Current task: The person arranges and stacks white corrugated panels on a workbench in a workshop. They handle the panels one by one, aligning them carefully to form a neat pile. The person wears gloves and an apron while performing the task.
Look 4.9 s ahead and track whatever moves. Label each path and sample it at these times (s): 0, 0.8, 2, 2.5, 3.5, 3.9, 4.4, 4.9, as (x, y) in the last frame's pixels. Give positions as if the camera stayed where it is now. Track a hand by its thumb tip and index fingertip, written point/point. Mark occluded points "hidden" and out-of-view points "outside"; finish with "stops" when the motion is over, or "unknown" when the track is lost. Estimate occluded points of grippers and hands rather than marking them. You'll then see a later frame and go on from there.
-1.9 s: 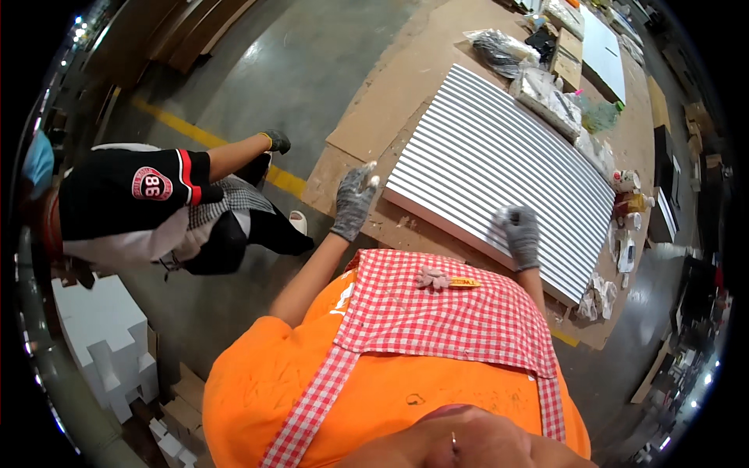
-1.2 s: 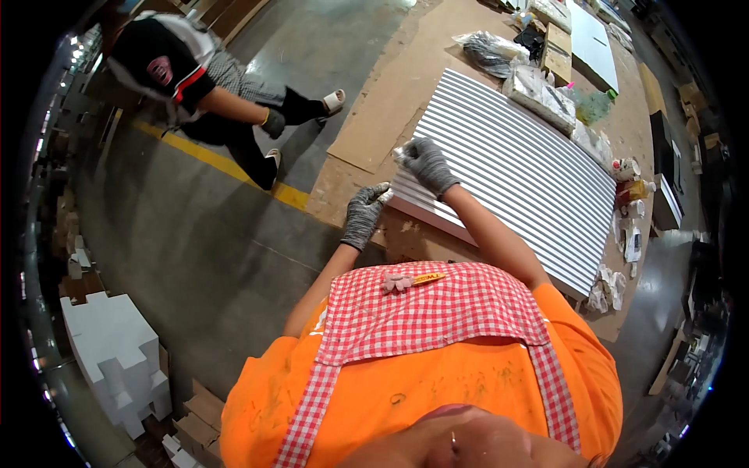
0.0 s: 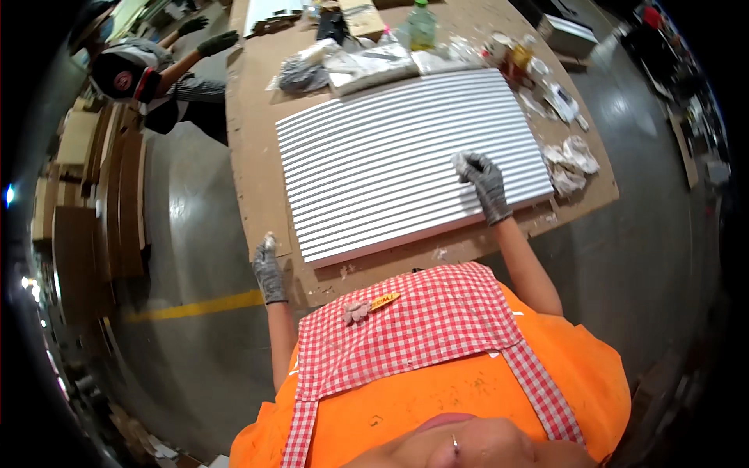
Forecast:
small white rag: (462, 164) (559, 125) hidden hidden hidden hidden hidden hidden
bundle of white panel strips: (386, 96) (386, 96) (386, 96) (386, 96) (368, 104) (370, 110) (372, 114) (375, 115)
bundle of white panel strips: (391, 115) (391, 115) (391, 115) (391, 115) (366, 121) (366, 127) (374, 130) (378, 132)
bundle of white panel strips: (398, 137) (398, 137) (398, 137) (398, 137) (375, 143) (376, 148) (382, 151) (386, 153)
large stack of white panel strips: (415, 194) (415, 194) (415, 194) (388, 213) (394, 200) (394, 204) (396, 208) (402, 206)
left hand: (271, 241)/(273, 236) (358, 231)/(344, 204) (363, 224)/(348, 197) (365, 213)/(352, 192) (320, 114)/(313, 117) (324, 124)/(314, 124) stops
right hand: (460, 164)/(461, 158) (560, 128)/(566, 123) (428, 189)/(449, 161) (397, 246)/(415, 192) (428, 228)/(420, 206) (418, 230)/(412, 206) (424, 90)/(433, 88) (425, 88)/(438, 92)

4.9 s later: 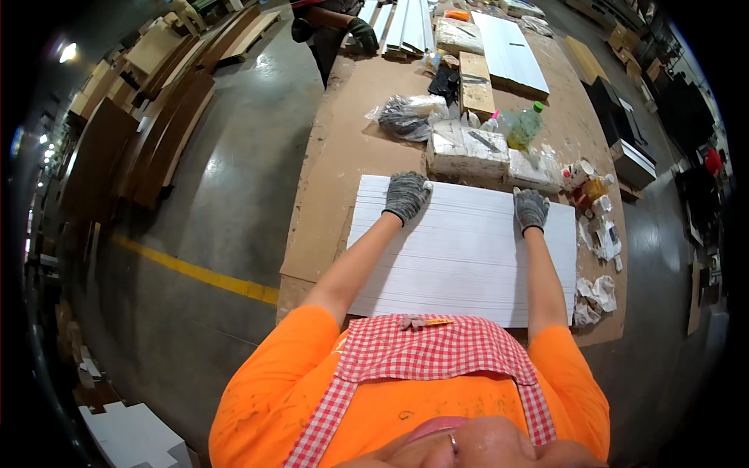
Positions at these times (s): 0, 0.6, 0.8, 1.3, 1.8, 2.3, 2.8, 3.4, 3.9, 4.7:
bundle of white panel strips: (470, 195) (474, 194) (477, 195) (476, 193) (473, 193) (478, 193) (455, 181) (278, 231) (225, 271) (313, 264)
left hand: (431, 187)/(422, 184) (435, 204)/(421, 185) (434, 199)/(421, 179) (429, 203)/(418, 179) (426, 193)/(419, 171) (459, 204)/(460, 178) (413, 193)/(409, 161) (285, 265)/(259, 253) (236, 245)/(236, 248) (318, 257)/(320, 251)
right hand: (518, 190)/(525, 197) (505, 228)/(526, 217) (505, 228)/(526, 217) (506, 228)/(524, 217) (509, 228)/(525, 218) (509, 229)/(526, 219) (509, 228)/(524, 221) (513, 222)/(523, 215) (460, 232)/(457, 220) (437, 316)/(438, 293)

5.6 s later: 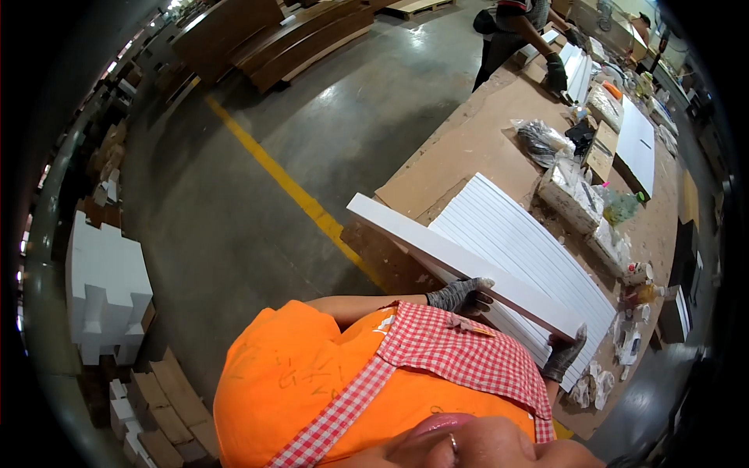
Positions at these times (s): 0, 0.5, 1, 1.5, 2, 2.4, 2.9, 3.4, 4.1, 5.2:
bundle of white panel strips: (474, 267) (469, 260) (470, 249) (474, 243) (473, 253) (462, 270) (461, 272) (496, 268) (503, 277) (527, 252)
left hand: (491, 281)/(490, 293) (416, 242)/(419, 244) (373, 159)/(374, 165) (407, 160)/(409, 160) (383, 179)/(389, 176) (357, 198)/(361, 189) (337, 184)/(343, 195) (371, 156)/(380, 169) (405, 165)/(399, 177) (424, 138)/(424, 151)
right hand: (583, 330)/(568, 326) (576, 323)/(558, 328) (576, 325)/(563, 317) (575, 321)/(558, 325) (577, 319)/(564, 316) (567, 322)/(565, 315) (567, 323)/(563, 316) (581, 324)/(576, 322) (588, 328)/(583, 346) (577, 333)/(603, 319)

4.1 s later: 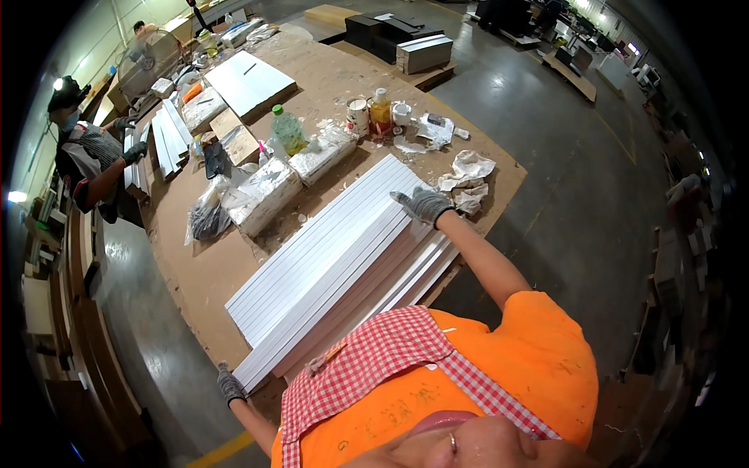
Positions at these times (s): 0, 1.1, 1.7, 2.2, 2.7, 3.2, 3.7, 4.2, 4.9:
bundle of white panel strips: (328, 292) (301, 274) (291, 220) (296, 222) (292, 223) (289, 222) (279, 217) stops
left hand: (220, 361)/(232, 365) (191, 353)/(204, 351) (200, 276)/(212, 288) (210, 277)/(210, 293) (233, 295)/(219, 289) (224, 290)/(215, 290) (252, 285)/(235, 273) (272, 279)/(259, 265) (275, 278)/(261, 255)
right hand: (393, 200)/(416, 198) (398, 209)/(389, 176) (379, 154)/(370, 142) (380, 157)/(373, 140) (381, 153)/(375, 137) (377, 149)/(371, 137) (378, 166)/(378, 148) (364, 238)/(365, 214) (364, 237)/(364, 215)

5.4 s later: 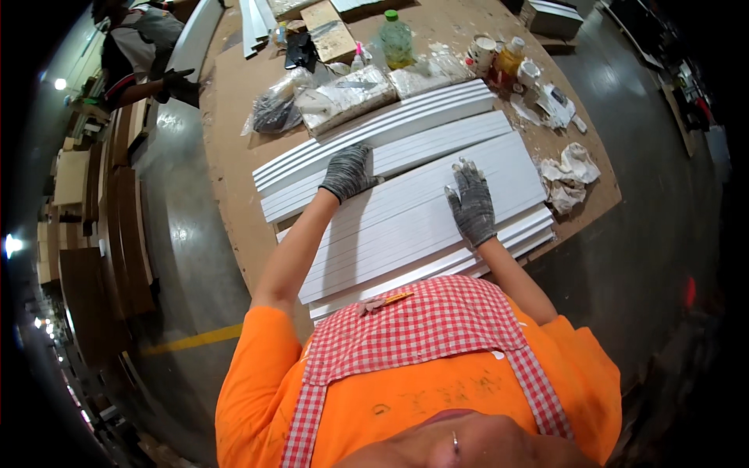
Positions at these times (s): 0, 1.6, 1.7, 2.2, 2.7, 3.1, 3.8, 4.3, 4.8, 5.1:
bundle of white panel strips: (386, 161) (263, 377) (268, 385) (264, 385) (306, 378) (266, 352) (232, 245) (274, 205) (348, 184) (367, 169)
left hand: (381, 179)/(367, 149) (258, 383)/(260, 389) (261, 391)/(265, 393) (254, 397)/(252, 396) (306, 389)/(305, 395) (312, 392)/(300, 396) (220, 243)/(222, 246) (232, 210)/(235, 201) (214, 243)/(223, 229) (243, 209)/(254, 219)

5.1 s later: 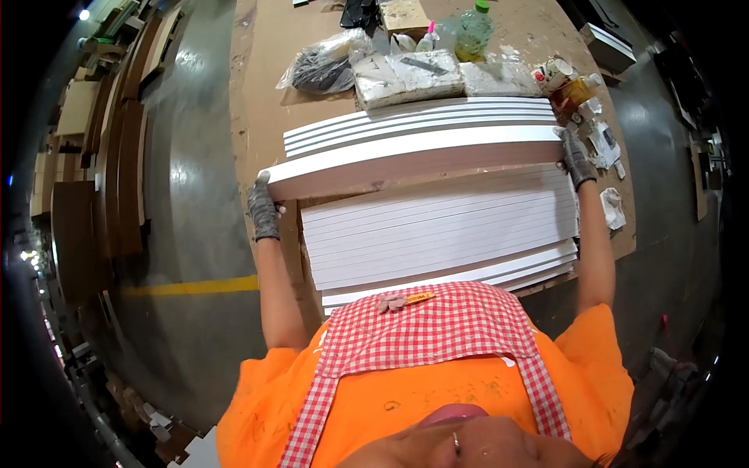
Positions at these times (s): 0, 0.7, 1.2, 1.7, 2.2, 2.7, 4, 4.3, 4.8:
bundle of white panel strips: (412, 157) (426, 149) (426, 147) (424, 148) (434, 139) stops
bundle of white panel strips: (435, 193) (435, 193) (435, 193) (435, 193) (435, 193) (452, 184) (448, 184) (445, 173) (328, 164)
left hand: (264, 172)/(273, 184) (308, 189)/(287, 169) (317, 184)/(304, 168) (329, 173)/(294, 146) (322, 172)/(306, 147) (406, 207)/(400, 174) (425, 202)/(427, 167) (402, 193)/(401, 164) (301, 214)/(284, 188)
right hand: (559, 126)/(557, 141) (555, 146)/(559, 139) (553, 141)/(555, 129) (555, 130)/(555, 118) (559, 140)/(568, 123) (485, 233)/(493, 212) (483, 235)/(490, 214) (477, 232)/(483, 211) (470, 221)/(481, 198)

